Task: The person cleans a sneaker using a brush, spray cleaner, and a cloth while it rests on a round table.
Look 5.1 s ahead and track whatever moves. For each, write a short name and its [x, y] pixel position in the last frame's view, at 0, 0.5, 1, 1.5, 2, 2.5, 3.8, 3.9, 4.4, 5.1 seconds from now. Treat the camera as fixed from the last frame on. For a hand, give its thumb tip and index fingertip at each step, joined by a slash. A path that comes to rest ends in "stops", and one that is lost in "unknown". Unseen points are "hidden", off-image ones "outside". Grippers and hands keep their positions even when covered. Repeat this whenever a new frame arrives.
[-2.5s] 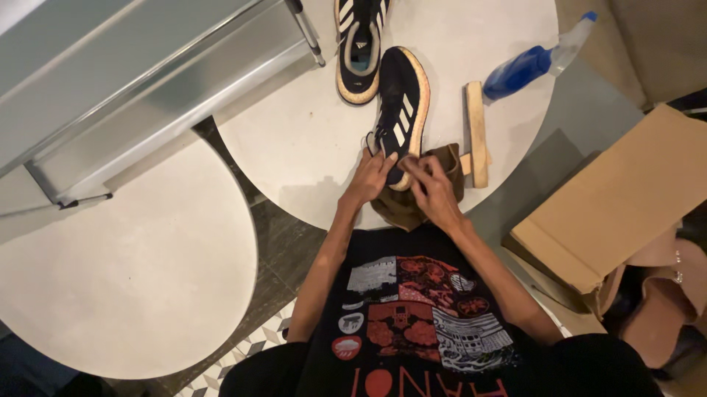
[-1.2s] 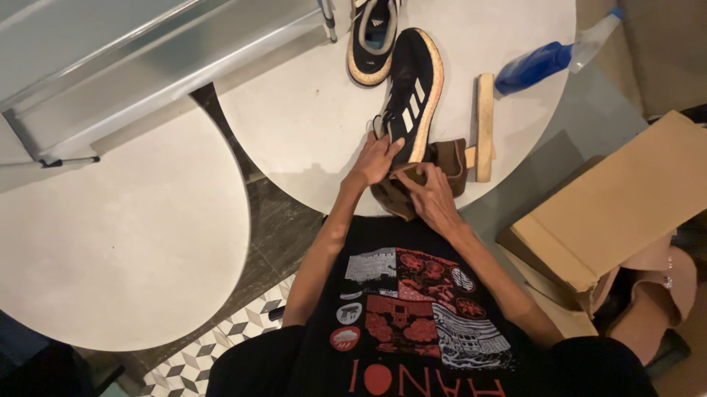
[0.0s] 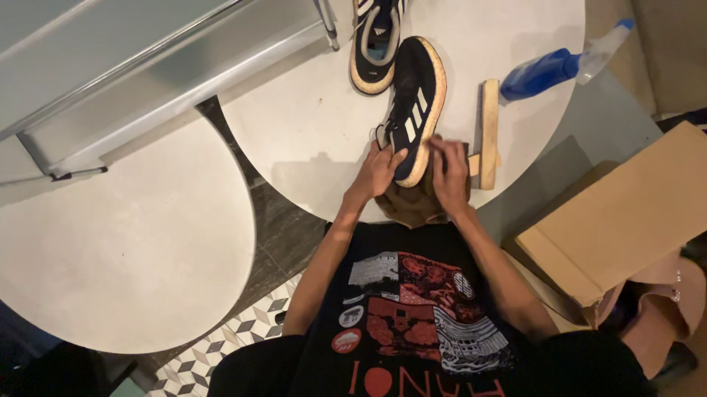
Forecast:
brown cloth: [422, 196] [435, 165] [430, 193] [443, 180] [440, 168] [426, 190] [427, 192] [430, 181] [415, 202] [419, 200]
right hand: [434, 151]/[431, 138] [442, 55]/[445, 54] [429, 168]/[433, 166] [477, 143]/[479, 123] [446, 75]/[448, 67] [434, 152]/[438, 148] [442, 142]/[447, 136] [439, 105]/[445, 95] [419, 177]/[420, 165] [426, 173]/[431, 164]

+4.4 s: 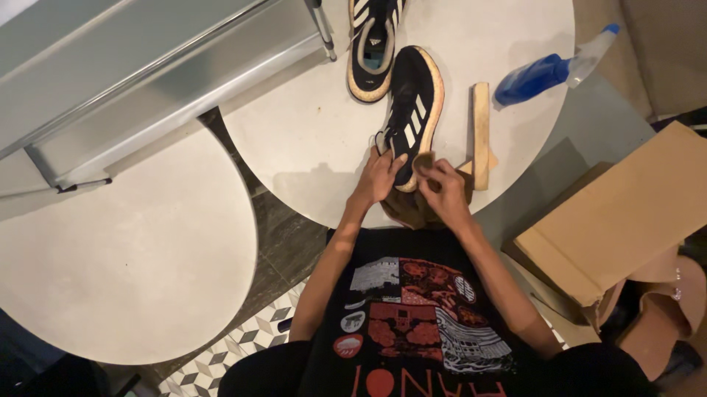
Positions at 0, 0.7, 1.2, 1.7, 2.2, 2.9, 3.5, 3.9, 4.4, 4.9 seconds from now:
black sneaker with white stripes: [413, 112] [416, 114] [416, 114] [414, 111] [417, 110] [416, 108] [418, 98] [415, 100] [415, 106] [413, 107]
brown cloth: [420, 202] [424, 200] [427, 199] [427, 205] [425, 200] [424, 202] [422, 192] [419, 190] [421, 192] [429, 185]
right hand: [423, 177]/[424, 165] [430, 173]/[434, 164] [436, 158]/[441, 142] [415, 217]/[413, 209] [425, 197]/[427, 175] [422, 206]/[421, 187] [416, 175]/[421, 150] [417, 158]/[428, 132] [423, 177]/[428, 149] [431, 113]/[445, 90]

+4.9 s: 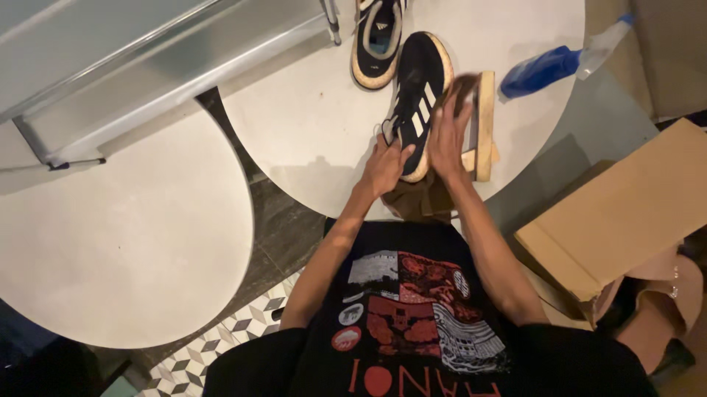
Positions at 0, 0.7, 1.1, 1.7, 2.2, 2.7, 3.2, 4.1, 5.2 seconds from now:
black sneaker with white stripes: [420, 101] [418, 99] [414, 103] [419, 102] [423, 107] [425, 112] [427, 115] [424, 116] [443, 78]
brown cloth: [433, 182] [429, 178] [441, 157] [433, 181] [435, 206] [435, 206] [435, 206] [435, 206] [449, 204]
long wooden brush: [485, 126] [485, 126] [485, 126] [485, 126] [485, 126] [502, 126] stops
small wooden brush: [471, 160] [471, 160] [471, 160] [471, 160] [471, 160] [485, 145] [488, 149] [562, 135] [548, 113]
left hand: [410, 148]/[401, 140] [408, 148]/[402, 136] [409, 150]/[400, 144] [409, 149]/[401, 138] [410, 151]/[406, 142] [410, 152]/[403, 148] [411, 155]/[407, 148] [409, 157]/[406, 148] [426, 209]/[428, 170]
right hand: [439, 109]/[454, 86] [431, 127]/[440, 101] [439, 64]/[444, 38] [433, 157]/[435, 134] [396, 225]/[384, 203] [468, 163]/[478, 132] [458, 153]/[481, 134] [501, 154]/[515, 145] [572, 47]/[608, 30]

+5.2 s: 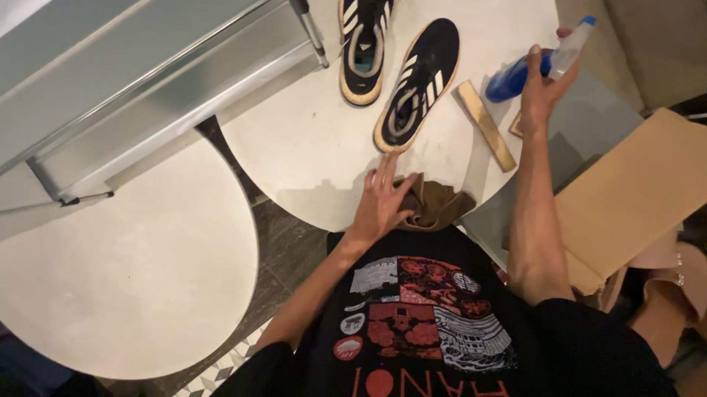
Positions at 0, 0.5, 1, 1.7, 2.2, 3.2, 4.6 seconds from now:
brown cloth: [431, 205] [366, 190] [315, 167] stops
long wooden brush: [486, 126] [486, 126] [486, 126] [486, 126] [486, 126] [486, 126] [471, 131]
blue spray bottle: [535, 66] [513, 129] [438, 196] [434, 189] [421, 183] [526, 62] [524, 71]
left hand: [412, 214]/[411, 175] [320, 191]/[326, 181] [390, 140]/[402, 111] [416, 135]/[406, 120] [417, 136]/[403, 120] [521, 322]/[542, 312] [549, 363]/[558, 357]
right hand: [534, 51]/[566, 33] [518, 97]/[525, 92] [415, 178]/[420, 181] [416, 176]/[426, 180] [402, 178]/[415, 183] [557, 25]/[567, 23] [476, 151]/[482, 153]

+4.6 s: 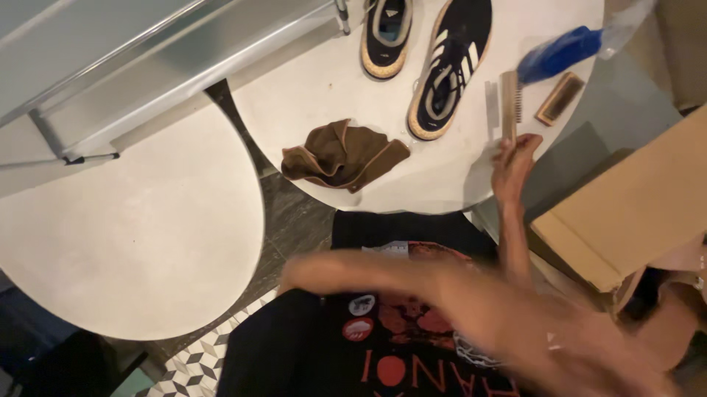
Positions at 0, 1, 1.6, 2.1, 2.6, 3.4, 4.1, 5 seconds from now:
long wooden brush: [510, 119] [430, 154] [437, 159] [422, 145] [414, 141] [443, 163] [433, 152] [420, 147]
left hand: [579, 375]/[588, 368] [441, 126]/[428, 110] [443, 125]/[426, 113] stops
right hand: [509, 140]/[515, 142] [447, 179]/[448, 177] [451, 181]/[453, 179] [432, 162]/[439, 165] [422, 159]/[427, 158] [459, 180]/[461, 180] [450, 170]/[451, 169] [427, 165]/[428, 174]

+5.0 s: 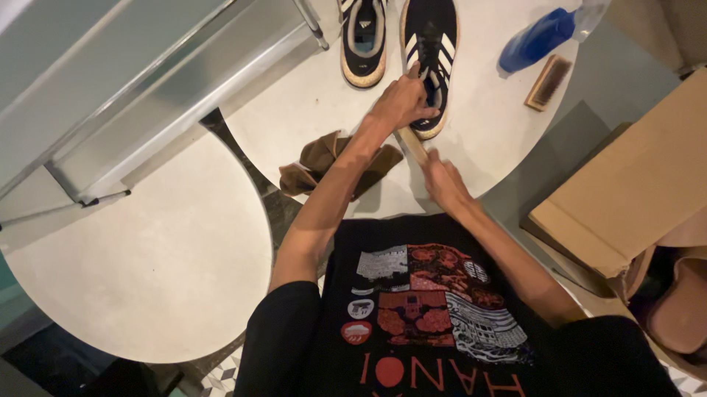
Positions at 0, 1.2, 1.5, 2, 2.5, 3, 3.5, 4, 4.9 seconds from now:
long wooden brush: [414, 147] [421, 154] [410, 144] [417, 149] [421, 150] [422, 154] [427, 159] [418, 151] [461, 182]
left hand: [431, 117]/[413, 112] [431, 117]/[415, 110] [430, 119]/[415, 111] [429, 119]/[413, 113] [427, 120]/[408, 114] [430, 115]/[415, 108] [431, 117]/[414, 112] [429, 119]/[412, 113] [424, 131]/[421, 107]
right hand: [427, 161]/[430, 170] [439, 177]/[444, 173] [421, 155]/[423, 146] [432, 162]/[435, 155] [442, 165]/[446, 159] [437, 174]/[443, 174] [442, 178]/[445, 177] [433, 168]/[437, 164] [457, 194]/[460, 192]

